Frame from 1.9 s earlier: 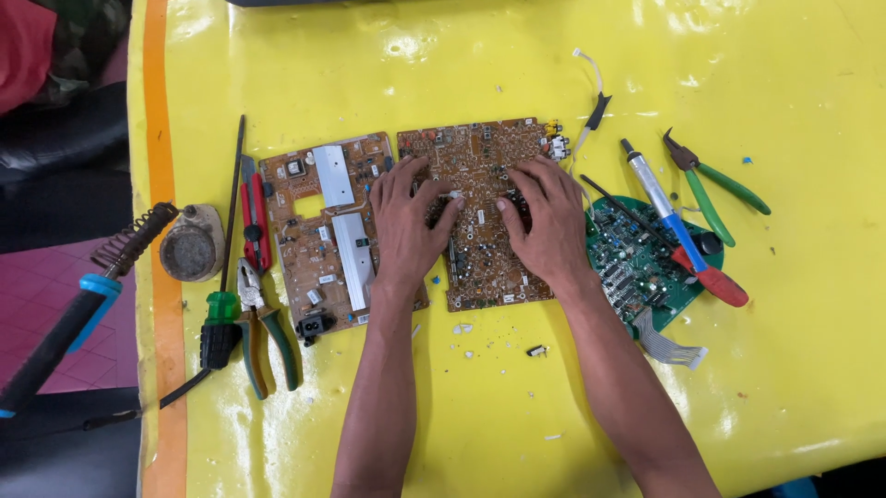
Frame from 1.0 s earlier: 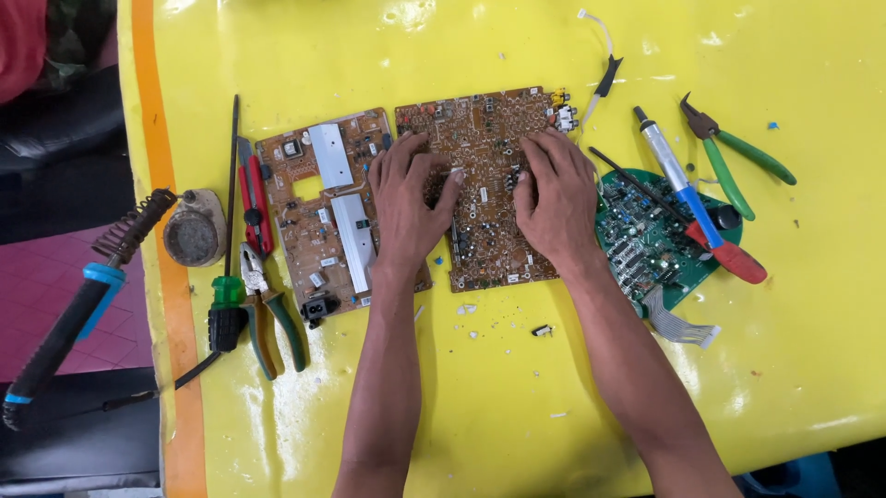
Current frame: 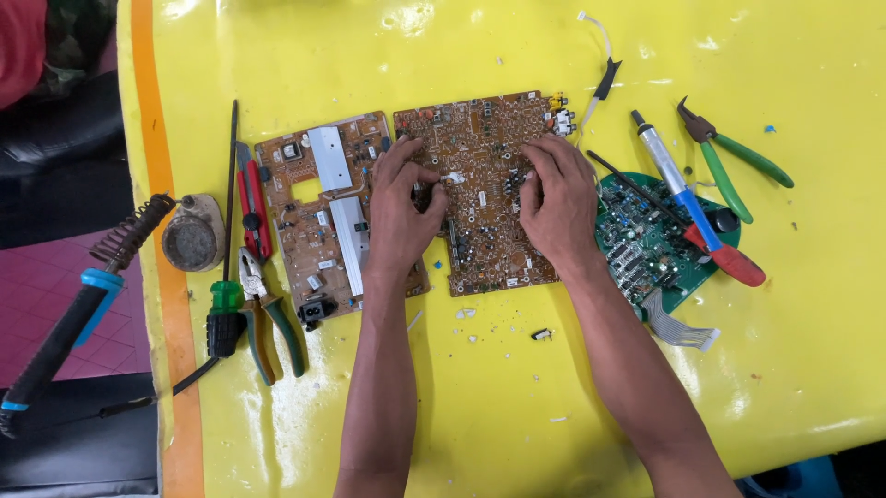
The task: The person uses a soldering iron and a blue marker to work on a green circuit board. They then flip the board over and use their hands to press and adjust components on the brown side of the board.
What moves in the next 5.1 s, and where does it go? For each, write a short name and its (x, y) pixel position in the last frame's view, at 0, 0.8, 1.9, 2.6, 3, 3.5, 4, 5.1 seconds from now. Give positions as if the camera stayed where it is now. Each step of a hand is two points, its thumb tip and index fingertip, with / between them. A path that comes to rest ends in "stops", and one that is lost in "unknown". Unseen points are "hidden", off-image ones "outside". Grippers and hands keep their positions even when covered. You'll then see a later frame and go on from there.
left hand: (434, 186)/(436, 177) (439, 184)/(438, 179) (451, 181)/(446, 163) (454, 180)/(456, 158) (450, 181)/(466, 155) (459, 176)/(460, 164) (478, 187)/(470, 183) (468, 191)/(471, 181)
right hand: (535, 174)/(522, 154) (527, 172)/(520, 146) (516, 173)/(509, 151) (495, 180)/(499, 145) (504, 173)/(513, 135) (511, 169)/(523, 145) (513, 169)/(518, 156) (524, 175)/(514, 168)

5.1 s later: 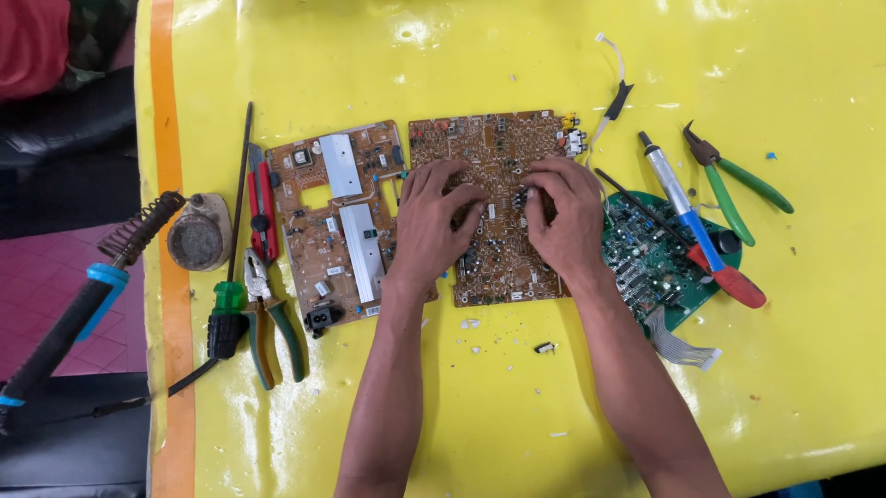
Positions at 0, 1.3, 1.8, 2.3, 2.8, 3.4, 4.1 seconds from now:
left hand: (479, 204)/(483, 194) (482, 222)/(481, 214) stops

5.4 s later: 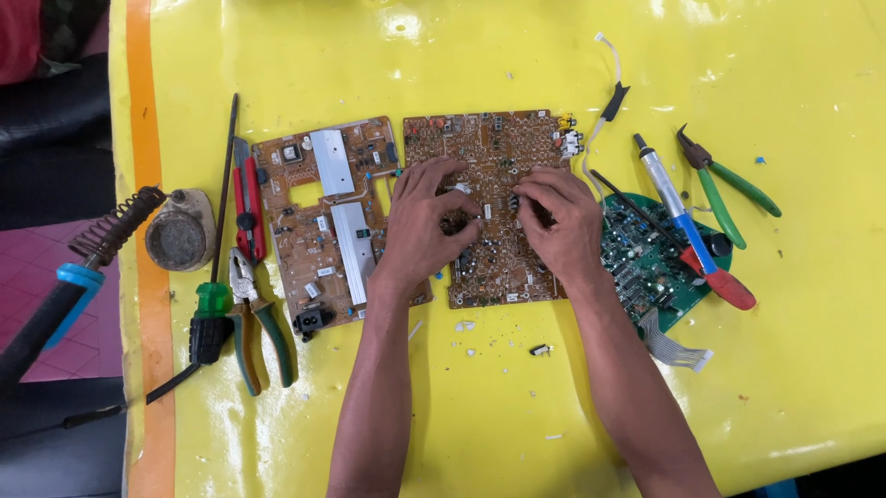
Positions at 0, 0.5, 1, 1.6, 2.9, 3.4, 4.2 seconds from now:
left hand: (477, 220)/(476, 213) (473, 222)/(475, 204) (472, 207)/(470, 188) (472, 202)/(473, 173) (438, 204)/(441, 190) (452, 211)/(442, 202) (458, 217)/(456, 201)
right hand: (524, 197)/(517, 193) (543, 191)/(533, 181) (544, 192)/(531, 171) (532, 195)/(522, 162) (525, 191)/(526, 168) (503, 210)/(499, 199) (489, 218)/(474, 205)

